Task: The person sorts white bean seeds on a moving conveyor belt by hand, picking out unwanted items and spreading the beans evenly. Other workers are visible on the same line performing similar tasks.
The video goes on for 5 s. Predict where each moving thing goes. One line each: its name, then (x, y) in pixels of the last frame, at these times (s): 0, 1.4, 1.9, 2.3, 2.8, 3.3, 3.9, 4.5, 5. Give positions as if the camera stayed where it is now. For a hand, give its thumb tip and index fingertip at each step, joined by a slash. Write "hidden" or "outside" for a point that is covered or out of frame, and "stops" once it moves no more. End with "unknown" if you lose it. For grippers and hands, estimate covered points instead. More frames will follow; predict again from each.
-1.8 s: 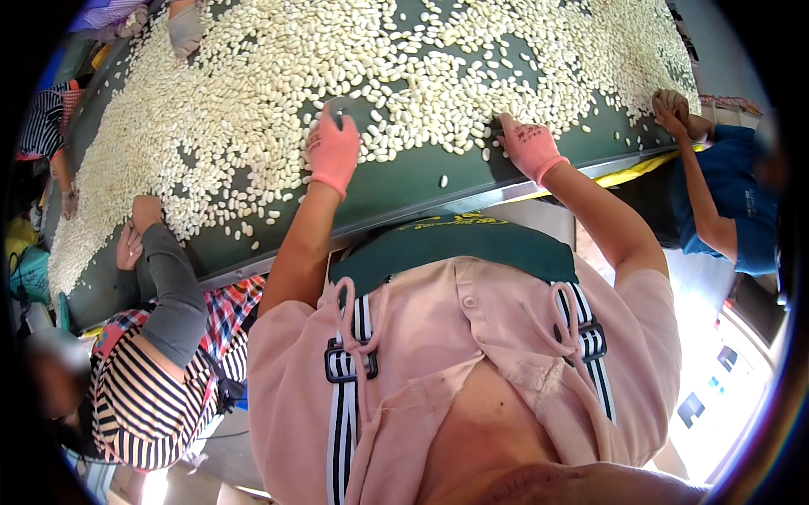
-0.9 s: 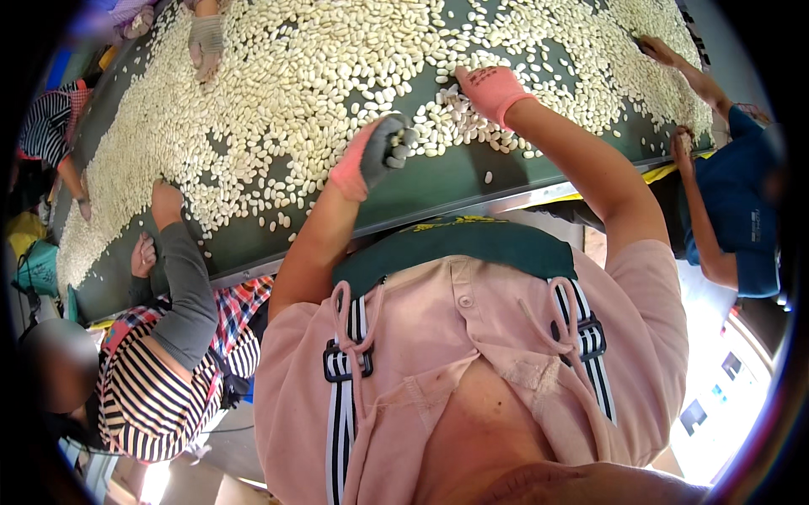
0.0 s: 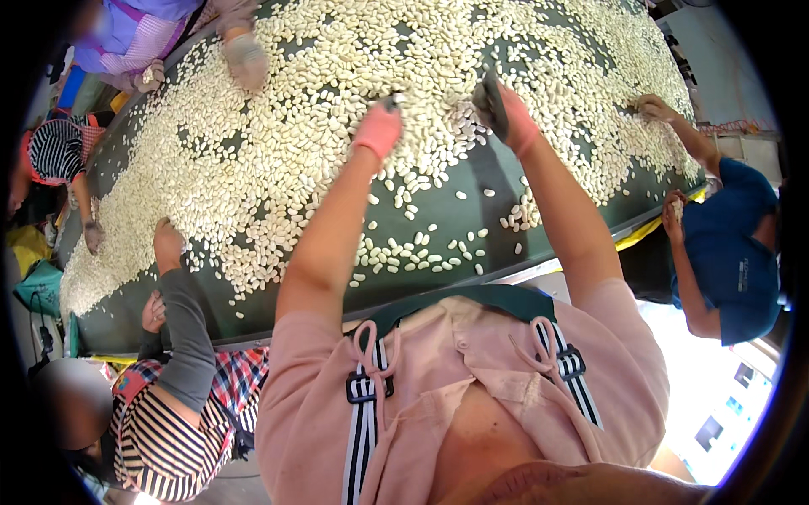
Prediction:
spread of white beans: (379, 107) (369, 167) (337, 173) (304, 174) (277, 195) (261, 196) (248, 212) (278, 177) (260, 173)
handful of reject beans: hidden hidden hidden (422, 133) (409, 137) (396, 142) (316, 269) (444, 404) hidden
left hand: (391, 112)/(389, 110) (337, 66)/(344, 68) (271, 138)/(274, 126) (290, 151)/(295, 139) (237, 208)/(235, 196) (205, 198)/(206, 190) (261, 229)/(263, 218) (218, 253)/(197, 236) (212, 256)/(194, 240)
right hand: (477, 74)/(467, 97) (436, 45)/(439, 64) (434, 125)/(434, 115) (415, 104)/(409, 116) (376, 105)/(389, 97) (394, 117)/(376, 131) (314, 245)/(303, 255) (458, 393)/(447, 394) (485, 216)/(496, 211)

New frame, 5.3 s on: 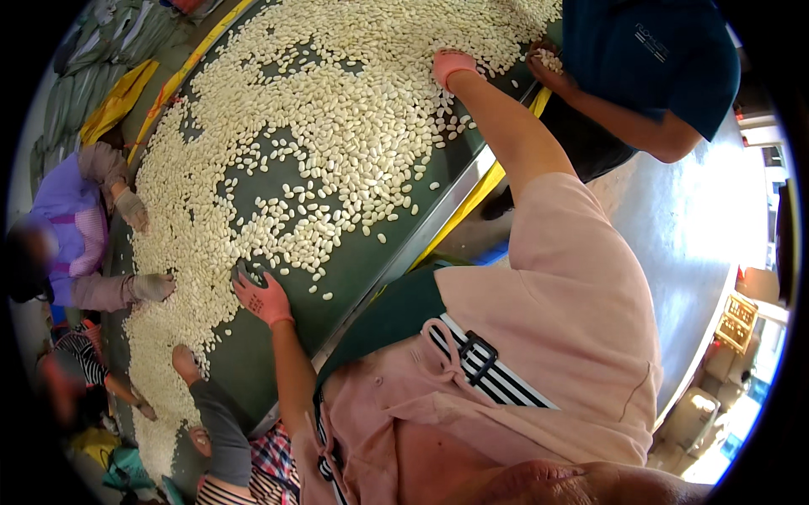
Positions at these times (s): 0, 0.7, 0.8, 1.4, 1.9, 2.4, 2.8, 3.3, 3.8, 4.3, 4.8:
spread of white beans: (291, 145) (292, 152) (289, 161) (226, 228) (217, 161) (233, 203) (234, 246) (227, 268) (189, 322) (182, 293) (197, 272)
left hand: (261, 271)/(240, 264) (266, 270)/(242, 264) (268, 271)/(243, 267) (260, 271)/(236, 269) (190, 225)/(180, 220) (206, 229)/(206, 218) (202, 261)/(192, 256) (235, 316)/(219, 306) (224, 345)/(208, 342) (155, 318)/(147, 323) (128, 289)/(120, 292)
right hand: (439, 72)/(448, 60) (469, 57)/(472, 53) (476, 63)/(479, 58) (387, 98)/(383, 102) (299, 178)/(292, 169) (320, 158)/(317, 146) (318, 150)/(321, 137) (331, 213)/(340, 206) (262, 276)/(261, 270) (244, 242)/(241, 231) (244, 247)/(240, 238)

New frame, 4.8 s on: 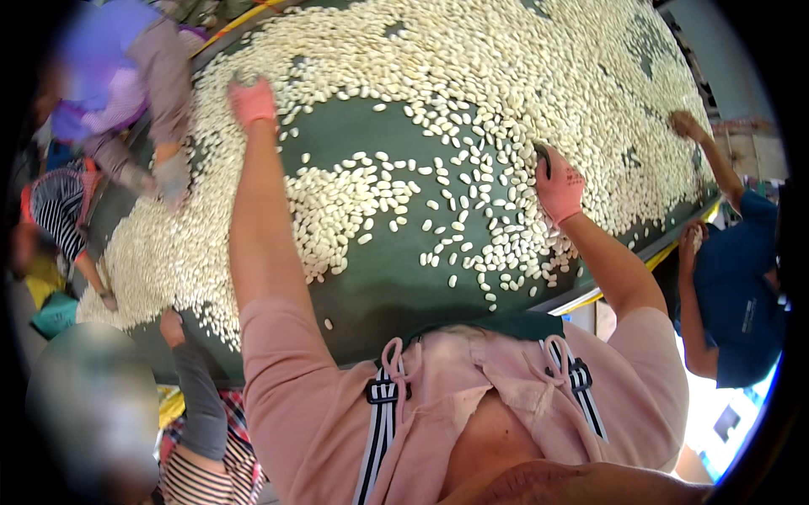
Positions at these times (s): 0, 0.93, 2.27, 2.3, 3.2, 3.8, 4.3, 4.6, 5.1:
spread of white beans: (392, 126) (402, 173) (324, 223) (318, 225) (213, 238) (235, 201) (263, 192) (250, 205) (222, 234)
left hand: (266, 73)/(243, 71) (478, 237)/(484, 192) (313, 260)/(295, 243) (309, 264)/(293, 247) (261, 261)/(238, 244) (256, 168)/(261, 146) (214, 130)/(220, 119) (173, 167)/(165, 157) (267, 250)/(250, 212)
right hand: (545, 159)/(543, 148) (555, 153)/(557, 139) (431, 197)/(440, 187) (430, 191)/(439, 182) (334, 308)/(335, 314) (397, 308)/(408, 307) (373, 321)/(383, 318) (358, 327)/(368, 322) (337, 328)/(350, 322)

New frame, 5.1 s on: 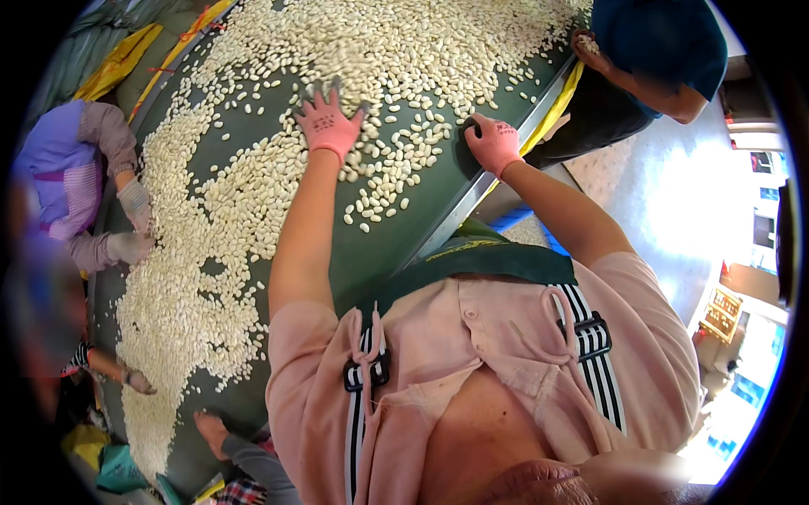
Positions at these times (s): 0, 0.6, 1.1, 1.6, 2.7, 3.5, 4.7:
spread of white beans: (297, 126) (288, 151) (256, 205) (234, 196) (256, 147) (259, 172) (264, 182)
left hand: (362, 109)/(331, 82) (304, 172)/(268, 164) (270, 269)/(250, 266) (239, 224)/(222, 227) (159, 170)/(152, 163) (198, 248)/(189, 236) (233, 304)/(221, 287)
right hand: (471, 128)/(475, 126) (431, 66)/(441, 61) (435, 78)/(445, 76) (342, 167)/(343, 172) (352, 126)/(354, 116) (396, 47)/(403, 43) (267, 312)/(260, 301)

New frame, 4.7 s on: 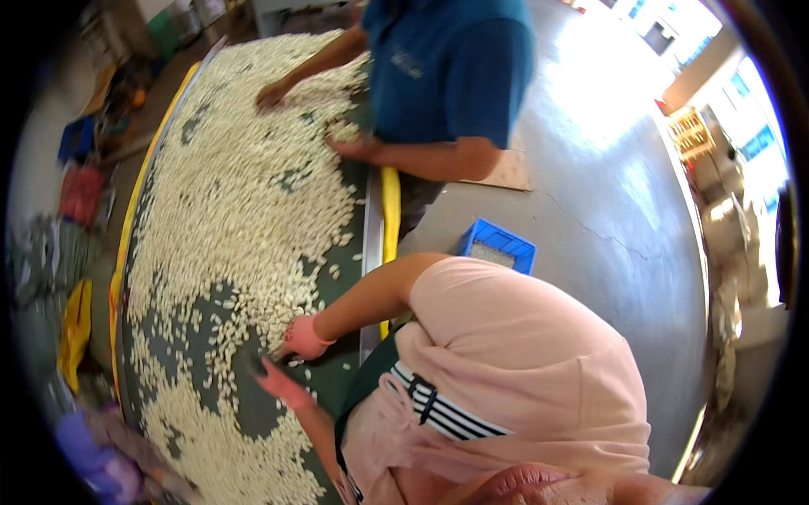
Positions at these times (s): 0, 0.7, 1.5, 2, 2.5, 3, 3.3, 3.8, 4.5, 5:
spread of white beans: (240, 240) (220, 324) (232, 448) (243, 467) (239, 453) (259, 440) (258, 455) (267, 474) outside outside
left hand: (262, 355)/(247, 352) (276, 416)/(257, 419) (287, 432)/(277, 430) (227, 475)/(219, 486) (177, 435)/(176, 432) (196, 419)/(188, 416) (194, 489)/(196, 488) (223, 478)/(221, 478) outside outside
right hand: (296, 351)/(287, 349) (315, 317)/(306, 313) (233, 359)/(230, 347) (238, 395)/(245, 401) (243, 348)/(239, 341) (243, 351)/(239, 344) (232, 356)/(227, 349) (234, 384)/(234, 373) (255, 404)/(257, 400) (282, 482)/(284, 472)

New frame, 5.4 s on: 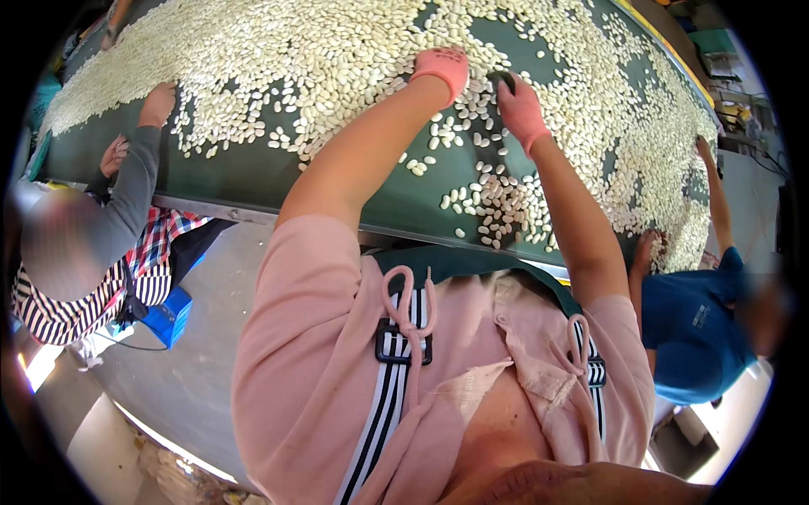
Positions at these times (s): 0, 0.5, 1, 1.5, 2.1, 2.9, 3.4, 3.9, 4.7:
spread of white beans: (392, 76) (359, 84) (368, 78) (353, 52) (376, 44) (365, 65) (338, 58) (326, 72) (283, 75)
left hand: (454, 64)/(448, 59) (326, 90)/(331, 89) (369, 75)/(365, 69) (353, 72)/(348, 81) outside/(306, 1) (373, 108)/(372, 83) (303, 87)/(305, 77) (312, 111)/(316, 97) (245, 22)/(245, 25)
right hand: (501, 83)/(496, 79) (477, 102)/(471, 90) (490, 110)/(483, 101) (455, 37)/(459, 34) (389, 65)/(394, 55) (404, 84)/(398, 81) (456, 68)/(465, 68) (445, 56)/(449, 68) (430, 70)/(430, 78)

